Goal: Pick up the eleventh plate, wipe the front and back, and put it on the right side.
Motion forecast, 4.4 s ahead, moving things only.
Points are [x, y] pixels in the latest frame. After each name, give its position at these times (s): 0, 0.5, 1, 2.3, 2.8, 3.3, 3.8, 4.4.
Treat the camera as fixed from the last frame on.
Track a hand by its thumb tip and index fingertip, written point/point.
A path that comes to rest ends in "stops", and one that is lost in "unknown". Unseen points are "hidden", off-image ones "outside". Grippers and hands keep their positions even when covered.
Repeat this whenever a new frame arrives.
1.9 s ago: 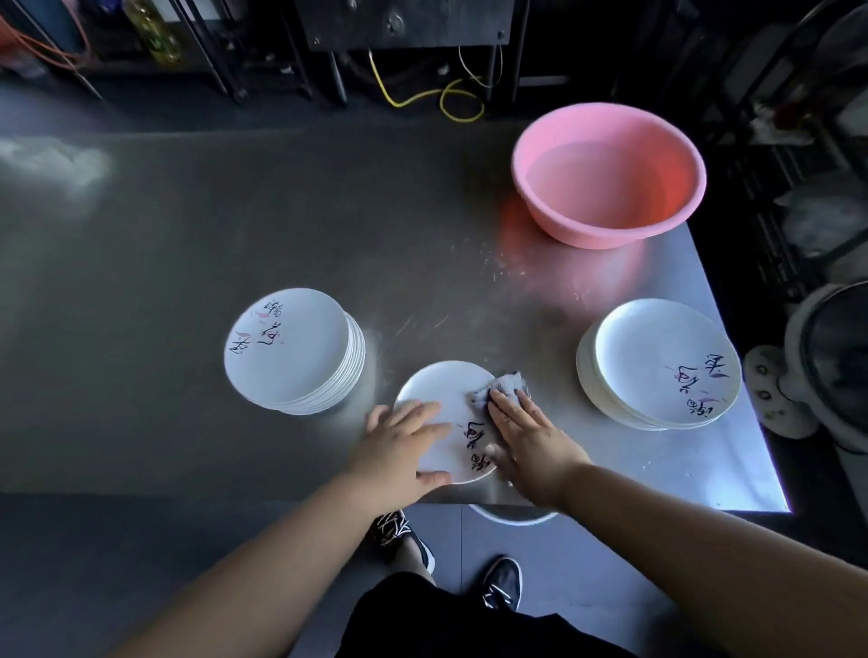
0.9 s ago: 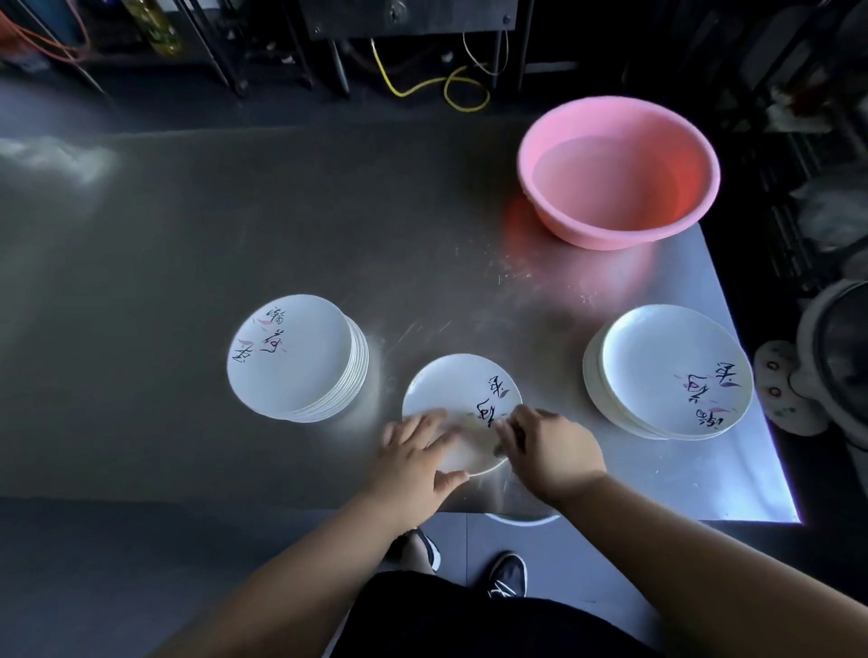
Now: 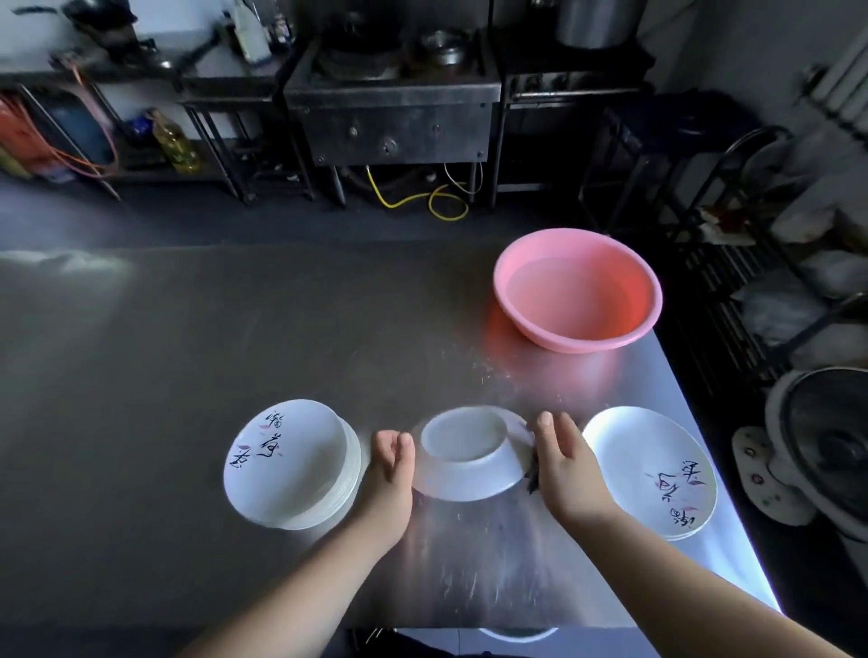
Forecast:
white plate with black calligraphy: [471, 453] [503, 445] [523, 467] [529, 497] [526, 488] [537, 470] [528, 423] [531, 438]
small gray cloth: [533, 472] [541, 379] [551, 424] [591, 419] [585, 411] [607, 405] [635, 390] [645, 417]
left hand: [416, 432]/[408, 453] [464, 451]/[463, 420] [486, 472]/[482, 435] [488, 508]/[476, 454] [475, 499]/[464, 443] [478, 453]/[488, 405] [485, 441]/[481, 387] [490, 439]/[491, 386]
right hand: [541, 415]/[539, 447] [533, 403]/[530, 360] [524, 507]/[534, 410] [565, 487]/[577, 397] [577, 463]/[579, 386] [632, 444]/[600, 372] [596, 443]/[625, 359] [600, 486]/[628, 396]

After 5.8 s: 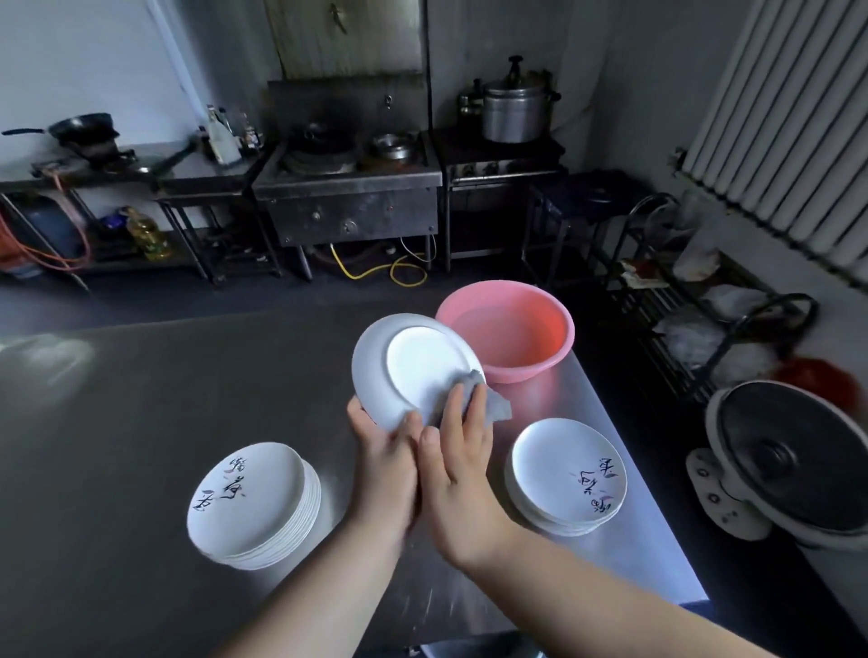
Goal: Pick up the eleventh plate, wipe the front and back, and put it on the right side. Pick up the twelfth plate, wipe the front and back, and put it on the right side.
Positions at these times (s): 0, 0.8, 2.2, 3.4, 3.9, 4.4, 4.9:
white plate with black calligraphy: [418, 376] [504, 458] [569, 473] [577, 470] stops
white plate with black calligraphy: [245, 498] [245, 498] [245, 498] [245, 498] [251, 497] [348, 495] [411, 525]
small gray cloth: [477, 399] [578, 521] [634, 483] [332, 475] [308, 487] [407, 499] [462, 545]
left hand: [417, 417]/[391, 393] [478, 431]/[480, 417] [530, 454]/[514, 439] [198, 497]/[182, 489] [192, 528]/[192, 515] [296, 534]/[289, 515] [365, 552]/[363, 541]
right hand: [431, 428]/[440, 379] [579, 444]/[572, 495] [629, 468]/[618, 456] [313, 479]/[325, 468] [304, 499]/[306, 494] [404, 500]/[399, 473] [462, 533]/[459, 510]

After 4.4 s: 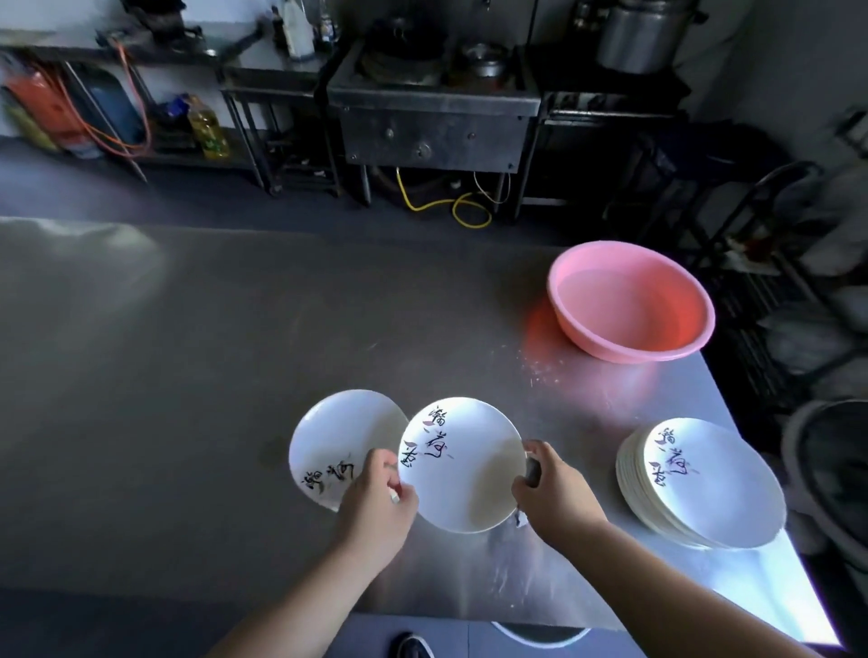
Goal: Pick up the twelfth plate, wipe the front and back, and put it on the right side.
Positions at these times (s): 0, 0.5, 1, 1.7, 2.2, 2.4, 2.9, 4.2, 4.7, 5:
white plate with black calligraphy: [461, 464] [514, 502] [509, 501] [513, 497] [512, 498] [512, 499] [507, 499] [508, 503] [510, 501] [507, 494]
small gray cloth: [529, 482] [573, 536] [518, 464] [500, 472] [523, 474] [511, 503] [537, 472] [530, 455] [548, 470] [550, 502]
left hand: [402, 492]/[397, 473] [463, 519]/[462, 508] [469, 528]/[458, 477] [471, 531]/[456, 480] [469, 530]/[456, 479] [467, 530]/[459, 480] [468, 531]/[457, 480] [465, 532]/[459, 480] [471, 539]/[461, 516] [469, 535]/[459, 518]
right hand: [528, 483]/[518, 451] [575, 525]/[568, 496] [511, 502]/[510, 458] [482, 539]/[490, 479] [491, 543]/[500, 480] [503, 596]/[504, 531] [513, 547]/[517, 481] [522, 518]/[521, 456] [536, 516]/[536, 471] [517, 550]/[537, 506]

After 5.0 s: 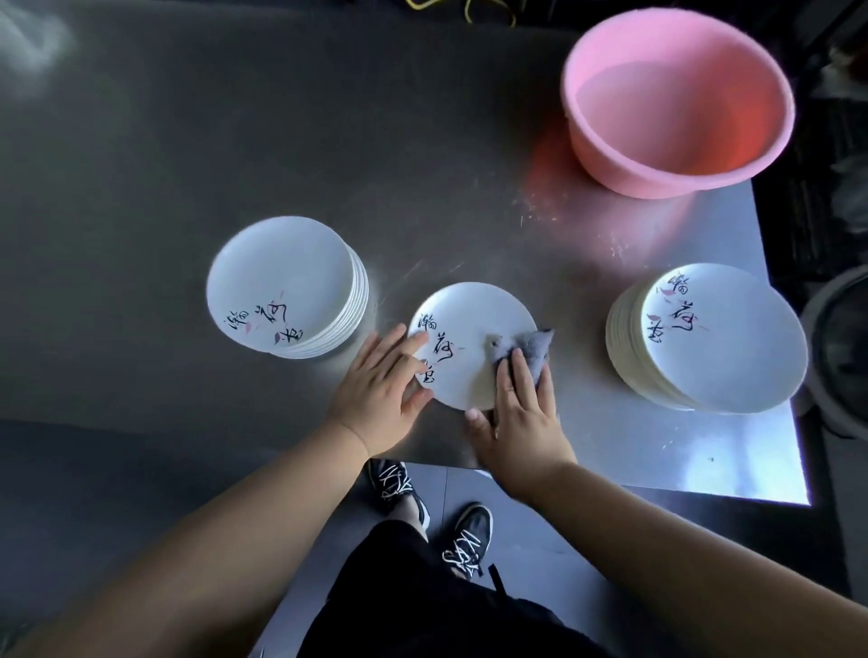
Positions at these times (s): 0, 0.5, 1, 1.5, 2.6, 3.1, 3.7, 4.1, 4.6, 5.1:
white plate with black calligraphy: [473, 346] [467, 353] [477, 361] [477, 360] [482, 340] [479, 338] [586, 213] [715, 109] outside outside
small gray cloth: [519, 355] [513, 360] [524, 370] [526, 375] [532, 382] [532, 385] [739, 192] outside outside outside
left hand: [425, 386]/[417, 369] [442, 405]/[423, 392] [432, 404]/[434, 378] [474, 417]/[450, 400] [447, 384]/[427, 343] [450, 321]/[421, 336] [505, 203]/[527, 168] [630, 85]/[646, 28] outside outside
right hand: [472, 402]/[505, 360] [473, 413]/[502, 366] [473, 418]/[510, 372] [487, 434]/[509, 382] [543, 334]/[549, 356] [546, 324]/[544, 354] [745, 183]/[737, 158] outside [792, 115]/outside outside

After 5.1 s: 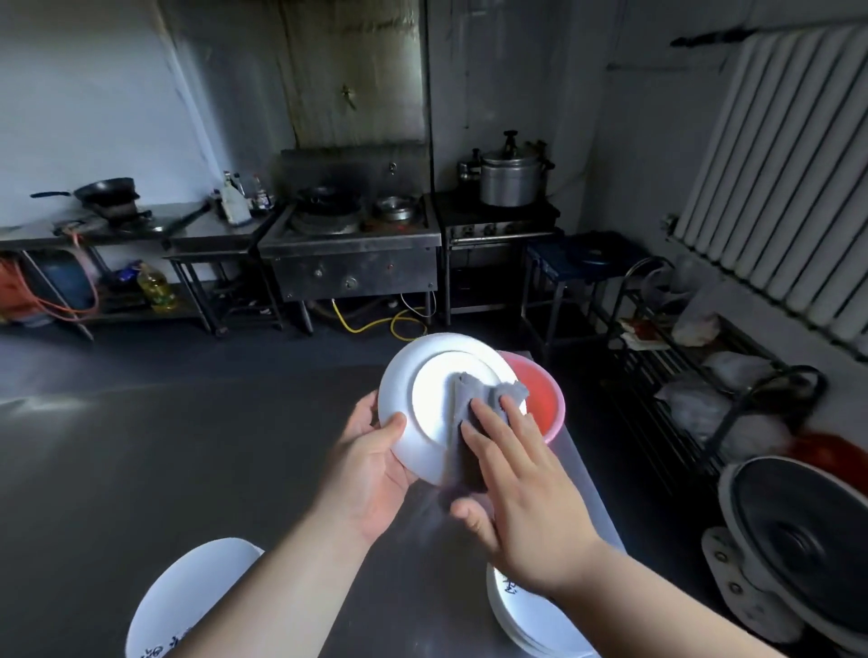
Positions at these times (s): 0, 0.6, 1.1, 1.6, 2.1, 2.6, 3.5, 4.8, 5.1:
white plate with black calligraphy: [450, 408] [477, 440] [490, 437] [487, 428] [479, 399] [503, 432] [532, 433] [550, 581] [552, 578]
small gray cloth: [481, 414] [503, 372] [517, 360] [529, 360] [535, 344] [535, 358] [607, 401] [604, 542] [607, 537]
left hand: [402, 416]/[406, 387] [429, 424]/[435, 393] [441, 419]/[447, 387] [440, 390]/[461, 366] [438, 391]/[446, 360] [467, 405]/[484, 383] [508, 429]/[517, 400] [510, 571]/[506, 557] [509, 569]/[502, 557]
right hand: [453, 489]/[473, 424] [515, 383]/[495, 331] [529, 374]/[513, 329] [546, 373]/[518, 341] [539, 368]/[540, 323] [548, 375]/[535, 344] [605, 407]/[598, 385] [613, 552]/[597, 533] [609, 538]/[605, 532]

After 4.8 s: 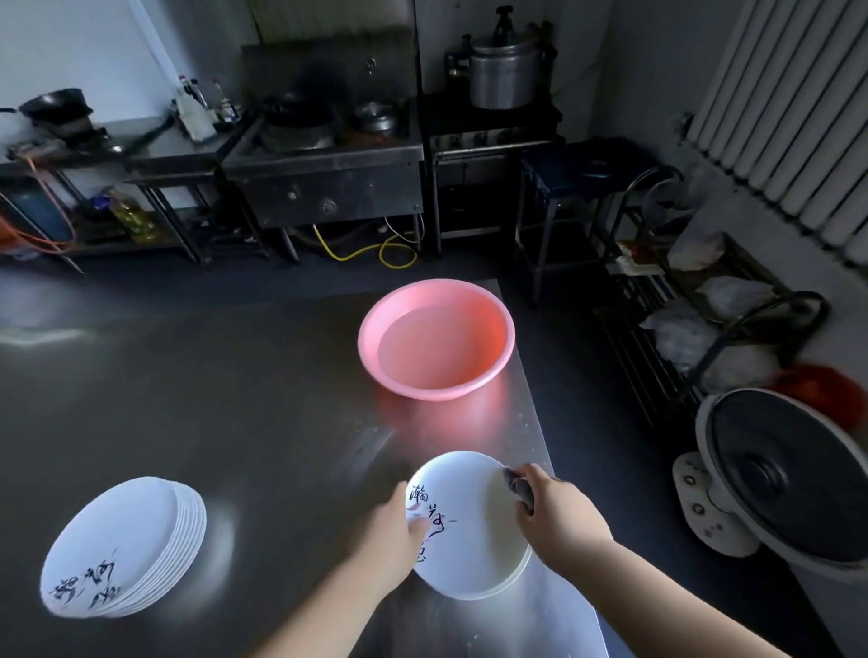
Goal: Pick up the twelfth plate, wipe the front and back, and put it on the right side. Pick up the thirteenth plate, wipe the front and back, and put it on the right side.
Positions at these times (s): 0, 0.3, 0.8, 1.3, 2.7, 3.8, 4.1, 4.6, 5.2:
white plate with black calligraphy: [467, 522] [468, 520] [481, 512] stops
white plate with black calligraphy: [110, 545] [110, 545] [110, 545] [83, 548] [262, 591] [271, 578] stops
small gray cloth: [519, 488] [521, 485] [360, 480] [171, 513] [330, 592] [270, 591] [279, 563] [297, 558] [319, 593]
left hand: [415, 517]/[415, 502] [417, 514]/[413, 501] [241, 504]/[239, 484] [55, 565]/[48, 555] [226, 617]/[235, 582] [241, 624]/[232, 565] stops
right hand: [526, 499]/[514, 479] [521, 486]/[521, 479] [333, 483]/[371, 488] [158, 510]/[182, 513] [326, 576]/[334, 573] outside/[273, 625] [228, 640]/[278, 575] [235, 645]/[289, 564] outside/[317, 621]

